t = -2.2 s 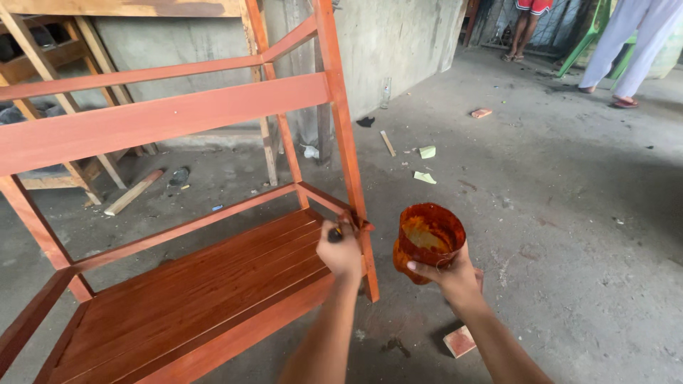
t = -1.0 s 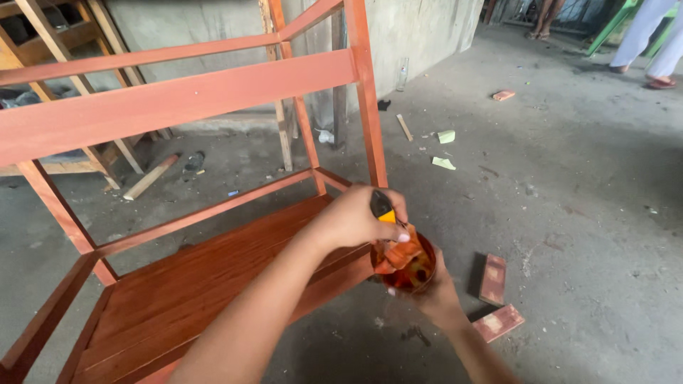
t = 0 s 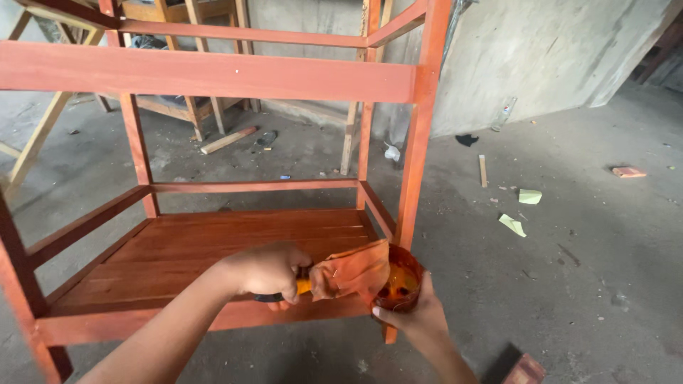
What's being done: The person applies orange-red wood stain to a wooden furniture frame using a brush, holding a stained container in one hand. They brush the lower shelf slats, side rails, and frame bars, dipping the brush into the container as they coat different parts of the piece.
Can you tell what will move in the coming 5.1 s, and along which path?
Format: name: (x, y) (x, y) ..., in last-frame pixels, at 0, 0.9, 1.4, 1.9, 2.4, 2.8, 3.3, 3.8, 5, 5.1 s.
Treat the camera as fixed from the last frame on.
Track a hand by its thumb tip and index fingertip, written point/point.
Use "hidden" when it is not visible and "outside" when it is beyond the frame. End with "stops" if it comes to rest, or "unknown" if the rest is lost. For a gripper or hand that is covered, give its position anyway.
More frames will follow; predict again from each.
cloth-wrapped paintbrush with yellow and black handle: (326, 278) (364, 200) (353, 199) (283, 204) (270, 198) (313, 224) (316, 226) (301, 193) (365, 192) (357, 193)
orange-stained plastic container: (396, 283) (413, 267) (395, 263) (361, 247) (332, 238) (335, 247) (343, 249) (371, 235) (399, 268) (399, 268)
left hand: (294, 295)/(306, 284) (359, 212)/(359, 209) (343, 211)/(338, 207) (270, 215)/(268, 213) (235, 197)/(260, 190) (297, 250)/(298, 243) (304, 253)/(303, 249) (287, 195)/(288, 201) (353, 207)/(354, 197) (346, 209)/(346, 200)
right hand: (375, 307)/(404, 269) (384, 283)/(421, 256) (368, 279)/(404, 257) (340, 266)/(371, 238) (318, 260)/(349, 221) (309, 270)/(343, 224) (317, 268)/(350, 228) (351, 251)/(386, 227) (370, 285)/(404, 256) (373, 286)/(410, 261)

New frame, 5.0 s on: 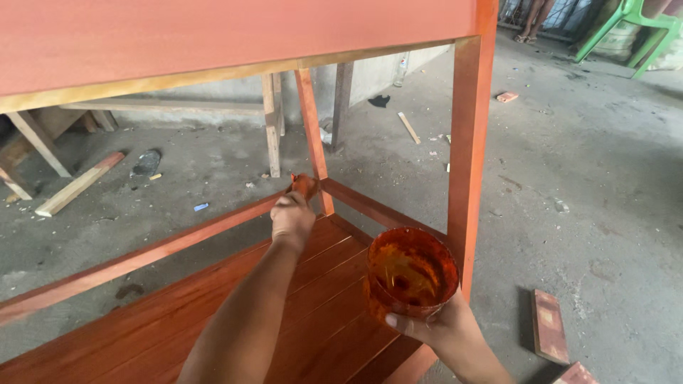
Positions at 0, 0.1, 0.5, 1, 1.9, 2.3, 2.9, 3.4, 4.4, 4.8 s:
cloth-wrapped paintbrush with yellow and black handle: (300, 192) (291, 196) (226, 220) (89, 276) (5, 321) (94, 295) (192, 242) (311, 200) (309, 200) (311, 190)
orange-stained plastic container: (411, 277) (406, 275) (361, 269) (307, 271) (290, 265) (300, 266) (352, 254) (407, 256) (424, 271) (436, 279)
left hand: (292, 215)/(289, 203) (284, 221)/(280, 209) (222, 248)/(219, 233) (87, 308)/(82, 289) (33, 320)/(36, 322) (114, 304)/(117, 310) (215, 240)/(205, 239) (325, 211)/(323, 210) (324, 220)/(311, 209) (318, 206)/(306, 197)
right hand: (389, 316)/(407, 259) (388, 314)/(411, 260) (344, 311)/(372, 254) (289, 312)/(319, 248) (275, 306)/(298, 242) (283, 309)/(305, 242) (338, 292)/(355, 235) (386, 295)/(408, 243) (401, 310)/(421, 257) (415, 321)/(432, 270)

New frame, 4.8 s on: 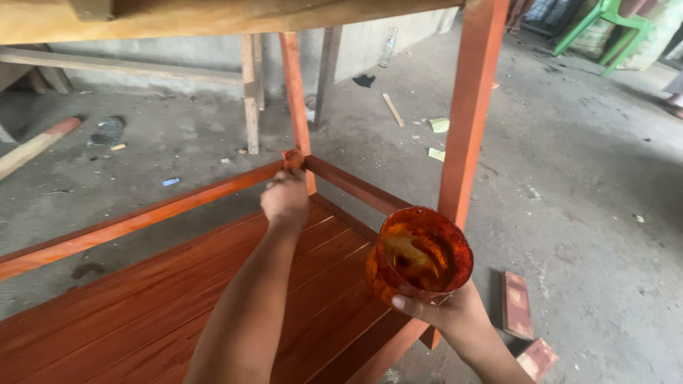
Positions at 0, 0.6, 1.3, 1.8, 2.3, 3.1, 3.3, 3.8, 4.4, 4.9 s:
cloth-wrapped paintbrush with yellow and black handle: (291, 166) (306, 179) (357, 213) (361, 222) (381, 237) (70, 213) (97, 218) outside outside outside
orange-stained plastic container: (419, 258) (441, 275) (450, 254) (481, 241) (465, 249) (252, 224) (217, 241) (187, 232) (54, 292) (47, 302)
left hand: (298, 183)/(286, 173) (306, 201)/(296, 189) (350, 226)/(341, 215) (340, 226)/(327, 226) (367, 248)/(353, 247) (87, 224)/(64, 235) (107, 228)/(94, 237) (8, 302)/outside outside outside
right hand: (397, 299)/(415, 250) (422, 319)/(432, 272) (435, 296)/(461, 239) (459, 277)/(491, 223) (443, 283)/(475, 235) (231, 266)/(273, 200) (202, 288)/(242, 220) (173, 271)/(208, 209) (55, 346)/(80, 253) (47, 357)/(58, 264)

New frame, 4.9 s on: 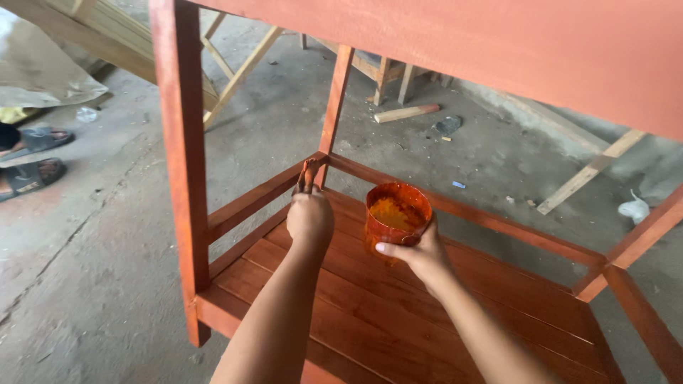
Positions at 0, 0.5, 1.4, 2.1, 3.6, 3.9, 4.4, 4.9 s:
cloth-wrapped paintbrush with yellow and black handle: (307, 179) (240, 211) (188, 239) (282, 184) (286, 255) (222, 328) (229, 303) (245, 200)
orange-stained plastic container: (397, 219) (364, 223) (359, 223) (383, 217) (377, 228) (338, 234) (380, 243) (419, 259)
left hand: (317, 187)/(303, 203) (251, 232)/(242, 221) (196, 281)/(192, 256) (300, 212)/(290, 201) (285, 274)/(295, 264) (238, 383)/(247, 355) (240, 330)/(247, 311) (260, 263)/(267, 245)
right hand: (379, 246)/(413, 202) (353, 256)/(378, 205) (346, 256)/(364, 207) (368, 248)/(391, 203) (360, 257)/(392, 215) (321, 266)/(352, 214) (356, 278)/(378, 228) (389, 290)/(439, 239)

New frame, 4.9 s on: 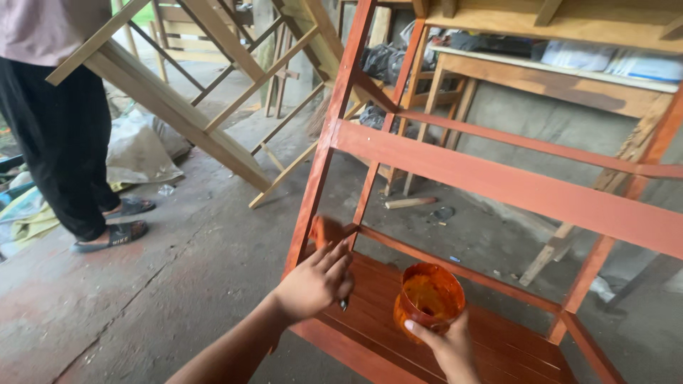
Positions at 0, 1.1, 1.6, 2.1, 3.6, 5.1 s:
cloth-wrapped paintbrush with yellow and black handle: (333, 247) (331, 186) (311, 275) (326, 310) (299, 201) (266, 360)
orange-stained plastic container: (430, 301) (422, 293) (411, 316) (428, 313) (391, 263) (365, 301)
left hand: (338, 286)/(343, 274) (342, 230)/(344, 222) (325, 325)/(326, 309) (326, 312)/(328, 310) (291, 195)/(289, 207) (253, 367)/(255, 375)
right hand: (411, 321)/(443, 288) (402, 321)/(440, 282) (391, 342)/(419, 305) (405, 338)/(446, 303) (369, 293)/(397, 256) (346, 329)/(362, 297)

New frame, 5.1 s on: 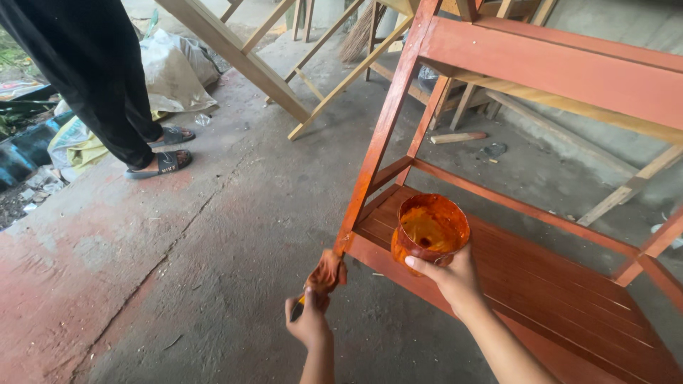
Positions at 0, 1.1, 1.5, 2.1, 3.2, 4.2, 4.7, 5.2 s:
cloth-wrapped paintbrush with yellow and black handle: (319, 283) (383, 74) (460, 31) outside outside outside outside outside
orange-stained plastic container: (430, 233) (519, 191) (621, 200) outside outside outside outside outside
left hand: (308, 288)/(310, 295) (387, 65)/(381, 68) (467, 35)/(456, 37) outside outside outside outside outside
right hand: (410, 259)/(425, 228) (494, 221)/(539, 180) (580, 231)/(660, 178) (654, 337)/outside outside outside outside outside

